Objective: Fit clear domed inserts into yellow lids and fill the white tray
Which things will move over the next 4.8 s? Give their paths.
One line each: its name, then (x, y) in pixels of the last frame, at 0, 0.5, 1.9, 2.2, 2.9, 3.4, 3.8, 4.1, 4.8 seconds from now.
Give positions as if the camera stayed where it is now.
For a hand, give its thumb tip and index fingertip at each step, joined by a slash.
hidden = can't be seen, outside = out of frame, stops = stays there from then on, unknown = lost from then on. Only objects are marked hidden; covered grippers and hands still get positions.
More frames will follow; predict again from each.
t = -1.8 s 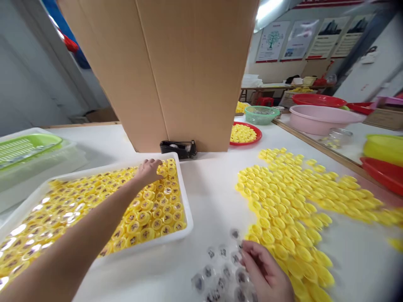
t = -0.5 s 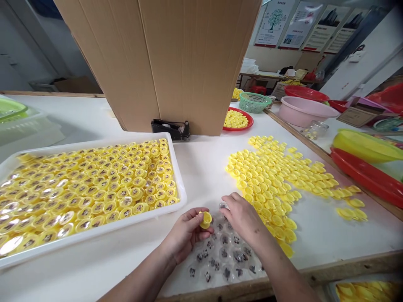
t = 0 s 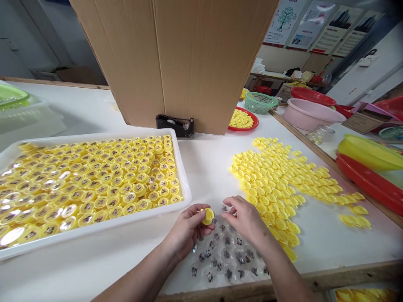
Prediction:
yellow plastic lid: (207, 216) (213, 218) (214, 222) (216, 225) (219, 224) (184, 183) (159, 152) hidden hidden
clear domed insert: (227, 207) (224, 218) (218, 223) (219, 228) (219, 227) hidden hidden hidden hidden
left hand: (206, 211)/(209, 208) (209, 213)/(214, 207) (213, 218)/(219, 211) (222, 228)/(220, 217) (220, 232)/(221, 219) (186, 187)/(191, 182) (163, 156)/(162, 154) (164, 153)/(163, 147) (213, 227)/(215, 227)
right hand: (226, 212)/(223, 204) (227, 220)/(222, 213) (217, 227)/(213, 221) (219, 230)/(216, 221) (221, 231)/(222, 228) (222, 218)/(219, 208) (230, 223)/(225, 217) (242, 214)/(238, 212) (234, 227)/(235, 226)

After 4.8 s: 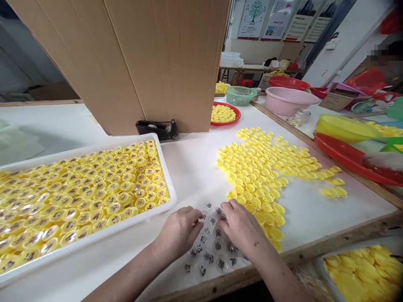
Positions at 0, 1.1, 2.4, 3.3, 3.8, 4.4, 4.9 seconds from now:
yellow plastic lid: hidden (211, 209) (200, 224) (199, 224) (201, 223) (158, 202) (134, 196)
clear domed insert: hidden (229, 222) (202, 224) (201, 227) (201, 227) hidden hidden
left hand: (199, 222)/(202, 221) (215, 216)/(214, 209) (200, 234)/(205, 221) (204, 226)/(200, 213) (204, 231)/(203, 223) (156, 208)/(163, 200) (129, 202)/(141, 196)
right hand: (221, 218)/(222, 217) (231, 227)/(226, 213) (205, 229)/(199, 219) (204, 228)/(199, 219) (205, 228)/(204, 227) (207, 219)/(204, 213) (212, 220)/(210, 215)

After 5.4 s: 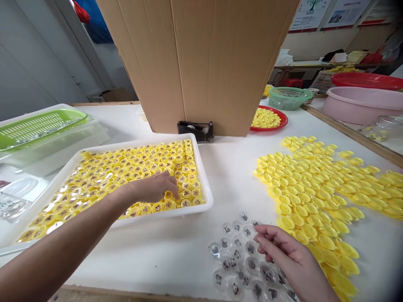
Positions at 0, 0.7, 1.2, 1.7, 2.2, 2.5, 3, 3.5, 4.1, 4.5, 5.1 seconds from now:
yellow plastic lid: hidden hidden hidden hidden hidden (285, 236) (261, 220) (232, 222) (236, 222) (245, 234) (246, 237)
left hand: (160, 192)/(178, 201) (211, 245)/(221, 247) (250, 213)/(255, 215) (250, 204)/(249, 202) (271, 238)/(276, 229) (285, 246)/(285, 230) (261, 227)/(262, 217) (235, 227)/(232, 222) (241, 229)/(236, 221) (248, 244)/(244, 232) (254, 248)/(250, 238)
right hand: (259, 237)/(254, 230) (251, 216)/(247, 216) (241, 217)/(241, 215) (242, 216)/(242, 215) (295, 214)/(292, 214) (319, 224)/(315, 225) (296, 233)/(293, 236) (250, 238)/(247, 234) (252, 235)/(251, 233) (263, 238)/(258, 233) (253, 247)/(249, 234)

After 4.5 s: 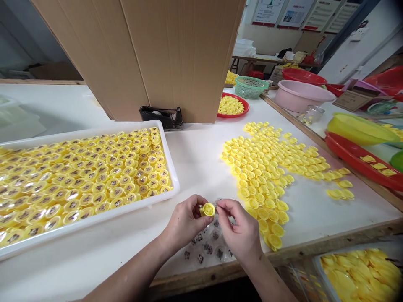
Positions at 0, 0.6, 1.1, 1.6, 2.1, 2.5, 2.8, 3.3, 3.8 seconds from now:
yellow plastic lid: (208, 210) (208, 212) (207, 214) (207, 212) (208, 209) (206, 209) (205, 210) (210, 212) (200, 205)
clear domed insert: (218, 207) (210, 213) (211, 215) (211, 214) (212, 211) (209, 212) (208, 213) (210, 215) hidden
left hand: (211, 218)/(208, 209) (213, 220)/(211, 213) (210, 224)/(211, 207) (213, 220)/(215, 209) (208, 212)/(211, 204) (207, 216)/(210, 203) (210, 210)/(206, 205) (211, 219)/(211, 214) (196, 206)/(200, 198)
right hand: (222, 210)/(218, 207) (213, 219)/(210, 209) (213, 220)/(208, 208) (214, 218)/(207, 206) (213, 214)/(209, 203) (214, 212)/(206, 204) (210, 216)/(206, 205) (212, 219)/(209, 217) (209, 205)/(205, 203)

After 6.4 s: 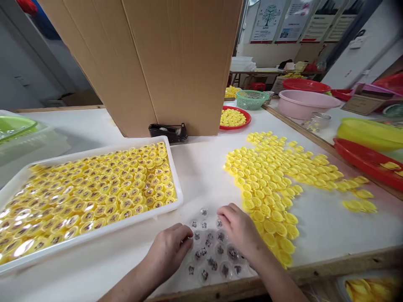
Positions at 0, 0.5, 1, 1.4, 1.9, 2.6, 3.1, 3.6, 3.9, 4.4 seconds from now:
yellow plastic lid: hidden hidden (245, 208) (234, 208) (225, 211) (225, 221) (222, 221) (218, 218) (222, 217) (220, 215)
clear domed insert: hidden hidden (275, 224) (251, 217) (237, 215) (228, 223) (226, 223) (219, 221) stops
left hand: (189, 239)/(193, 244) (211, 215)/(215, 213) (244, 213)/(247, 208) (232, 212)/(237, 202) (227, 220)/(227, 207) (226, 231)/(231, 217) (228, 231)/(229, 217) (222, 227)/(218, 212) (224, 225)/(223, 218) (219, 221)/(221, 214)
right hand: (224, 215)/(219, 219) (226, 218)/(221, 217) (277, 226)/(273, 220) (255, 221)/(250, 213) (235, 221)/(236, 209) (232, 229)/(227, 220) (233, 225)/(223, 218) (224, 221)/(222, 215) (225, 225)/(224, 218) (222, 221)/(224, 221)

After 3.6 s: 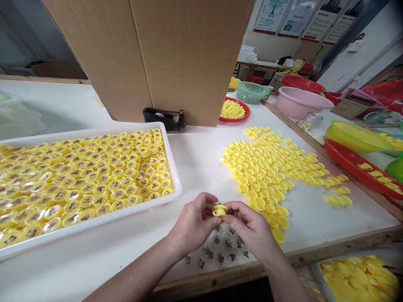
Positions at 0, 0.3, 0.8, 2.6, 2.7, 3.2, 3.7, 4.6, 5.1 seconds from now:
yellow plastic lid: hidden hidden hidden hidden hidden hidden hidden (242, 212) (210, 208)
left hand: (223, 220)/(219, 204) (226, 218)/(224, 211) (221, 215)/(222, 207) (159, 154)/(160, 142) (157, 153)/(157, 143) (157, 151)/(158, 140) (207, 249)/(217, 244) (202, 227)/(208, 225) (204, 205)/(210, 200)
right hand: (225, 214)/(223, 208) (227, 218)/(225, 211) (224, 214)/(225, 213) (225, 209)/(223, 203) (225, 210)/(223, 204) (234, 208)/(233, 203) (267, 226)/(262, 225) (259, 220)/(241, 212) (217, 211)/(214, 207)

